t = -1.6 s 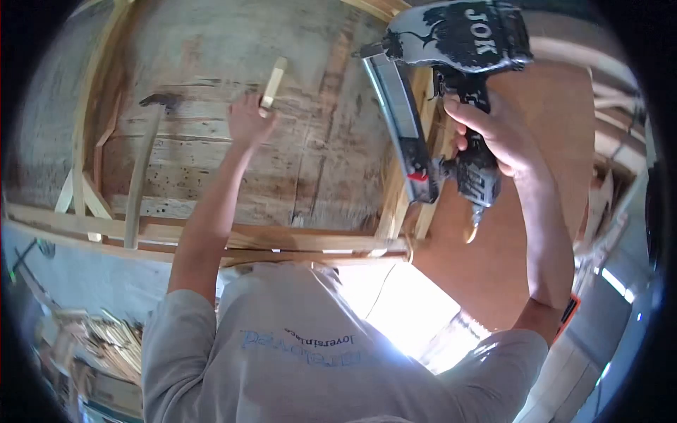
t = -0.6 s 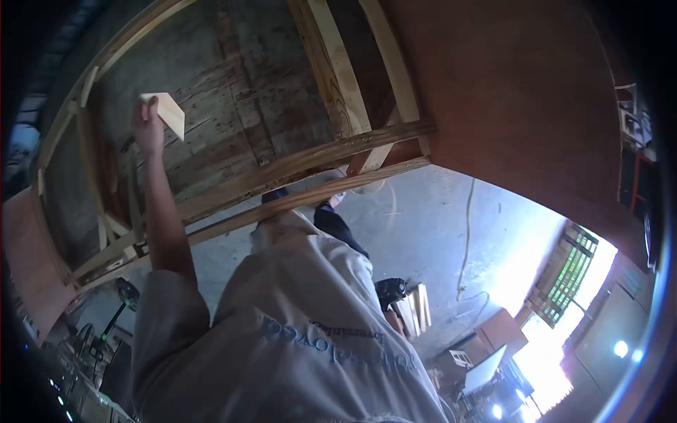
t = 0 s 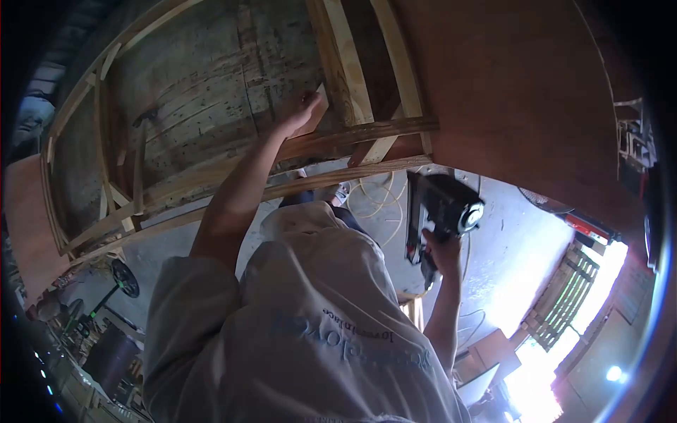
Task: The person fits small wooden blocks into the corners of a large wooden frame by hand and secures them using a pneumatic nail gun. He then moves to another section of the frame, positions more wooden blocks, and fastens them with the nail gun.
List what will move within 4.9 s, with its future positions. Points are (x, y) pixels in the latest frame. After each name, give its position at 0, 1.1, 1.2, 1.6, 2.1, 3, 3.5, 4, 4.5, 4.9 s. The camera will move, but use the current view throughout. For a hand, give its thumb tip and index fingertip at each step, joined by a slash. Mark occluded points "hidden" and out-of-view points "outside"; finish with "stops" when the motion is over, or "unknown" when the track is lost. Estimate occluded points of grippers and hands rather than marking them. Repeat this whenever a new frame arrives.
black pneumatic nail gun: (441, 215) (378, 56) (380, 57) (381, 57) (382, 57) (379, 59) (403, 55) (278, 38) (273, 57) (265, 58)
small angle-cut wooden block: (312, 112) (317, 106) (317, 104) (319, 105) (317, 106) (317, 106) (305, 100) (298, 100) (292, 105) (291, 106)
left hand: (319, 95)/(318, 98) (333, 100)/(325, 108) (335, 97)/(329, 108) (333, 100)/(327, 104) (334, 99)/(328, 105) (334, 99)/(329, 106) (333, 100)/(327, 111) (330, 101)/(323, 108) (334, 121)/(318, 108) (334, 121)/(320, 110)
right hand: (421, 231)/(430, 235) (371, 66)/(380, 71) (373, 68)/(382, 72) (376, 67)/(384, 71) (375, 67)/(384, 71) (372, 69)/(382, 71) (403, 41)/(418, 47) (271, 43)/(270, 14) (276, 48)/(258, 43) (270, 48)/(251, 43)

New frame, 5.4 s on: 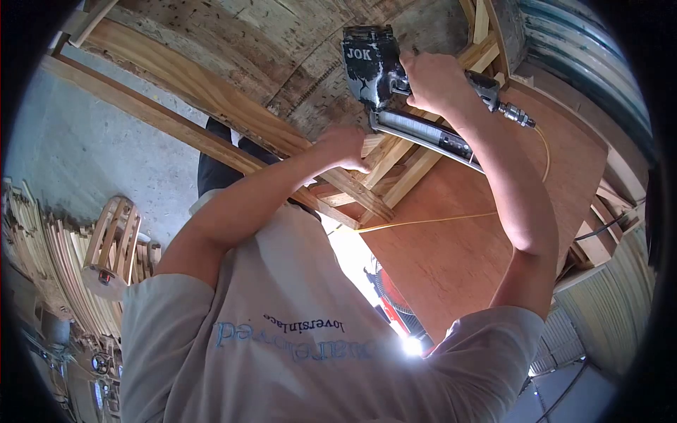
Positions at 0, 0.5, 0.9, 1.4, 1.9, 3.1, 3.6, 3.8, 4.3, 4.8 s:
black pneumatic nail gun: (402, 88) (401, 68) (391, 100) (383, 110) (385, 110) (408, 184) (405, 182) (406, 180) (400, 182) (433, 163)
small angle-cut wooden block: (367, 144) (343, 148) stops
left hand: (366, 173)/(352, 142) (350, 138)/(335, 129) (318, 152)/(312, 141) (273, 52)/(263, 48) (273, 52)/(263, 47) (359, 227)/(350, 237) (358, 226)/(350, 235) (356, 226)/(346, 238) (346, 223)/(336, 231) (322, 126)/(315, 117)
right hand: (412, 94)/(413, 63) (411, 81)/(418, 45) (398, 108)/(408, 75) (392, 116)/(401, 91) (396, 121)/(404, 95) (419, 199)/(408, 197) (410, 193)/(402, 203) (417, 190)/(408, 205) (403, 196)/(398, 216) (440, 177)/(435, 184)

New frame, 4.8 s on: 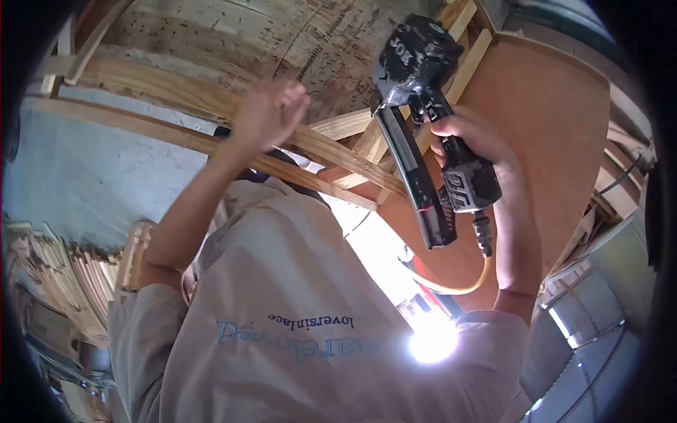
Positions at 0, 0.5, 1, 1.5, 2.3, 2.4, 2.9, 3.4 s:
black pneumatic nail gun: (425, 111) (404, 120) (401, 118) (391, 127) (392, 123) (391, 119) (464, 114) (446, 114)
left hand: (308, 101)/(300, 95) (262, 73)/(251, 78) (262, 68)/(251, 73) (262, 65)/(251, 72) (264, 65)/(252, 70) (264, 63)/(252, 69) (373, 117)/(359, 109) (364, 100)/(351, 97)
right hand: (436, 124)/(434, 133) (422, 145)/(422, 147) (420, 146)/(419, 144) (412, 154)/(414, 151) (415, 155)/(414, 146) (416, 155)/(413, 146) (457, 130)/(454, 123) (431, 140)/(452, 130)

